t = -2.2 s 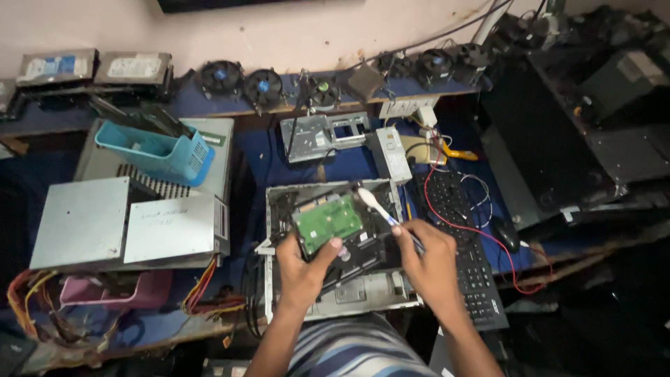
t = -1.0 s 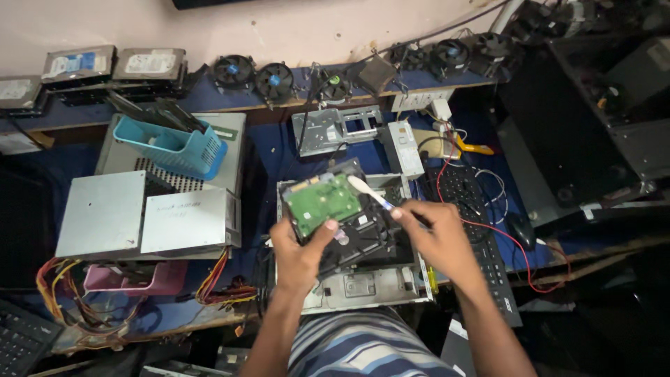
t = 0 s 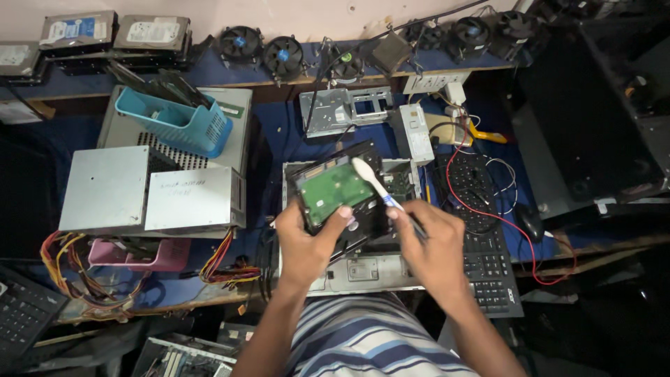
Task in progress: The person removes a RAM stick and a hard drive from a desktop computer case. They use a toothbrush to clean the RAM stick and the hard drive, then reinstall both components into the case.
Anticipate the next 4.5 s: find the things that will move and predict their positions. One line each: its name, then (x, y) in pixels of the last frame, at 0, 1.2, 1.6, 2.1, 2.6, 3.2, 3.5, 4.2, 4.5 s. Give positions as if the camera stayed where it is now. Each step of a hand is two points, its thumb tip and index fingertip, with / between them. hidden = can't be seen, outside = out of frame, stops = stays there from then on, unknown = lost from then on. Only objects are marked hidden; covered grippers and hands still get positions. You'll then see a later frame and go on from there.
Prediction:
hard drive with green circuit board: (343, 199) (345, 197) (343, 196) (361, 197) (351, 199) (348, 199) (333, 193) (330, 187) (329, 186)
white and blue toothbrush: (386, 197) (410, 189) (424, 174) (447, 186) (409, 211) (393, 211) (385, 223) (392, 229) (388, 223)
left hand: (346, 209)/(339, 193) (352, 215)/(343, 197) (350, 218)/(337, 196) (324, 211)/(319, 186) (334, 209)/(323, 191) (335, 209)/(323, 190) (317, 203)/(304, 185) (309, 201)/(294, 180) (310, 200)/(297, 180)
right hand: (392, 217)/(392, 217) (418, 203)/(416, 209) (435, 188)/(437, 193) (401, 209)/(405, 197) (423, 212)/(415, 207) (401, 216)/(408, 215) (396, 228)/(402, 225) (401, 238)/(406, 237) (400, 234)/(407, 231)

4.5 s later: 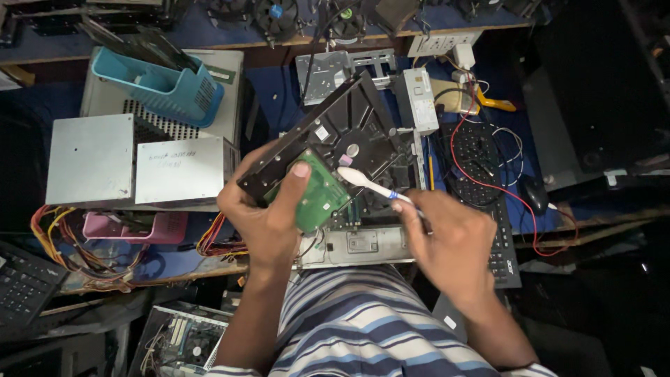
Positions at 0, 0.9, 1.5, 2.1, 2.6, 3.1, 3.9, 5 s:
hard drive with green circuit board: (322, 153) (315, 154) (331, 178) (338, 186) (331, 185) (301, 149) (344, 158) (359, 183)
white and blue toothbrush: (386, 193) (393, 211) (420, 181) (427, 166) (422, 181) (390, 250) (418, 194) (457, 179)
left hand: (302, 168)/(287, 145) (295, 164)/(280, 144) (302, 187)/(295, 161) (307, 195)/(298, 167) (303, 193)/(295, 167) (264, 156)/(263, 150) (299, 152)/(313, 149) (355, 241)/(354, 193)
right hand: (399, 205)/(407, 202) (410, 219)/(415, 214) (433, 190)/(430, 189) (436, 184)/(432, 182) (435, 194)/(432, 188) (403, 256)/(401, 252) (423, 202)/(426, 209) (455, 204)/(450, 206)

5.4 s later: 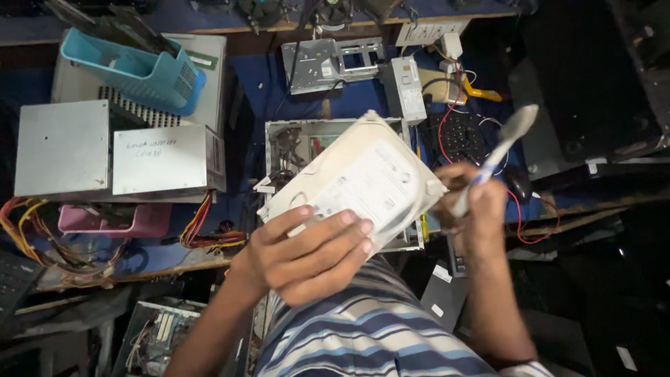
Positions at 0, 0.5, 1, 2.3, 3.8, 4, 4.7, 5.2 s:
hard drive with green circuit board: (354, 188) (353, 192) (330, 169) (318, 143) (344, 169) (341, 166) (345, 171) (345, 172)
white and blue toothbrush: (492, 161) (440, 169) (404, 198) (362, 221) (406, 183) (407, 176) (407, 169) (398, 169)
left hand: (359, 246)/(359, 250) (303, 196)/(319, 161) (294, 176)/(282, 156) (274, 151)/(262, 129) (336, 192)/(316, 164) (333, 192)/(313, 165) (345, 197)/(324, 167) (338, 198)/(316, 165)
right hand: (471, 184)/(440, 180) (400, 198)/(394, 190) (405, 210)/(399, 211) (367, 228)/(368, 227) (415, 191)/(411, 198) (413, 188)/(410, 192) (420, 164)/(424, 162) (407, 163)/(418, 155)

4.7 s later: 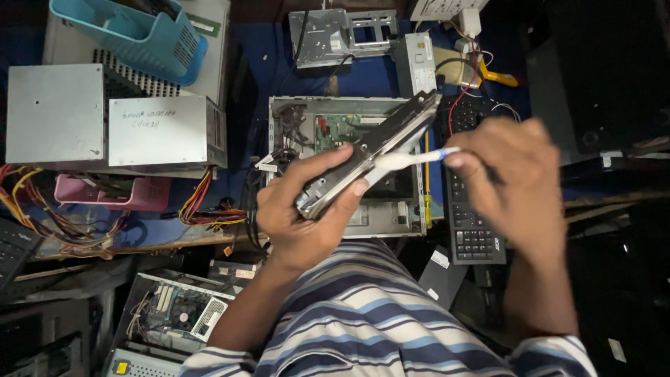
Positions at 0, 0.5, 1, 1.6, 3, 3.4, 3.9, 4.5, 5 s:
hard drive with green circuit board: (368, 155) (370, 156) (377, 143) (370, 161) (368, 151) (370, 157) (375, 153) (336, 124) (321, 117)
white and blue toothbrush: (431, 156) (422, 157) (385, 187) (442, 153) (423, 172) (394, 155) (432, 130) (443, 123) (403, 180)
left hand: (365, 183)/(346, 150) (360, 184)/(339, 147) (376, 173)/(361, 132) (364, 185)/(346, 145) (365, 178)/(347, 149) (372, 180)/(349, 161) (372, 186)/(348, 153) (328, 156)/(299, 122) (289, 124)/(282, 101)
right hand: (447, 152)/(450, 149) (434, 150)/(445, 142) (407, 190)/(442, 168) (451, 144)/(476, 144) (398, 167)/(416, 119) (408, 153)/(424, 151) (442, 132)/(444, 142) (449, 123)/(453, 134) (412, 167)/(414, 176)

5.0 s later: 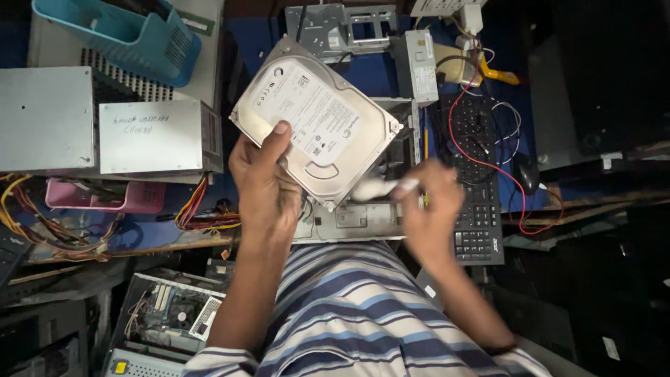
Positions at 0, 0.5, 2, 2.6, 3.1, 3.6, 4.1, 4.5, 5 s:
hard drive with green circuit board: (315, 121) (303, 160) (319, 224) (326, 221) (319, 215) (330, 216) (332, 217) (333, 232) (341, 252)
white and blue toothbrush: (396, 185) (440, 138) hidden (425, 192) stops
black and green handled screwdriver: hidden hidden hidden (482, 191) (424, 213) (430, 218) (431, 221) (430, 231) (442, 243)
left hand: (283, 129)/(276, 106) (280, 165)/(273, 145) (310, 232)/(300, 211) (316, 228)/(308, 205) (318, 218)/(308, 198) (345, 225)/(326, 191) (348, 228)/(329, 195) (343, 238)/(330, 204) (347, 250)/(334, 217)
right hand: (407, 171)/(409, 179) (445, 156)/(439, 157) (426, 189)/(433, 194) (481, 189)/(483, 188) (443, 227)/(458, 213) (453, 223)/(474, 224) (457, 227)/(477, 227) (469, 234)/(472, 234) (491, 266)/(475, 244)

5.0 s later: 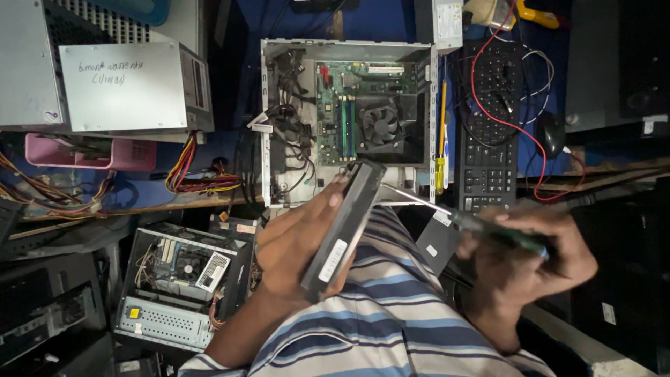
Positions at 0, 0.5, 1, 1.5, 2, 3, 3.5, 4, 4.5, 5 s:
hard drive with green circuit board: (343, 229) (336, 228) (343, 233) (335, 223) (334, 201) (311, 211) (340, 205) (358, 212) (359, 208) (351, 204)
black and green handled screwdriver: (466, 220) (459, 221) (464, 221) (457, 223) (513, 158) (453, 152) (477, 152) (482, 152) stops
left hand: (350, 225)/(335, 190) (341, 228)/(326, 188) (351, 234)/(334, 198) (349, 222)/(330, 188) (318, 207)/(303, 183) (289, 180)/(344, 150) (274, 157)/(352, 151) (328, 228)/(378, 134) (344, 206)/(362, 122) (339, 193)/(336, 121)
right hand: (527, 254)/(505, 223) (480, 242)/(502, 229) (516, 234)/(512, 218) (515, 282)/(507, 233) (535, 211)/(527, 193) (476, 200)/(472, 187) (500, 199)/(493, 193) (507, 205)/(500, 199) stops

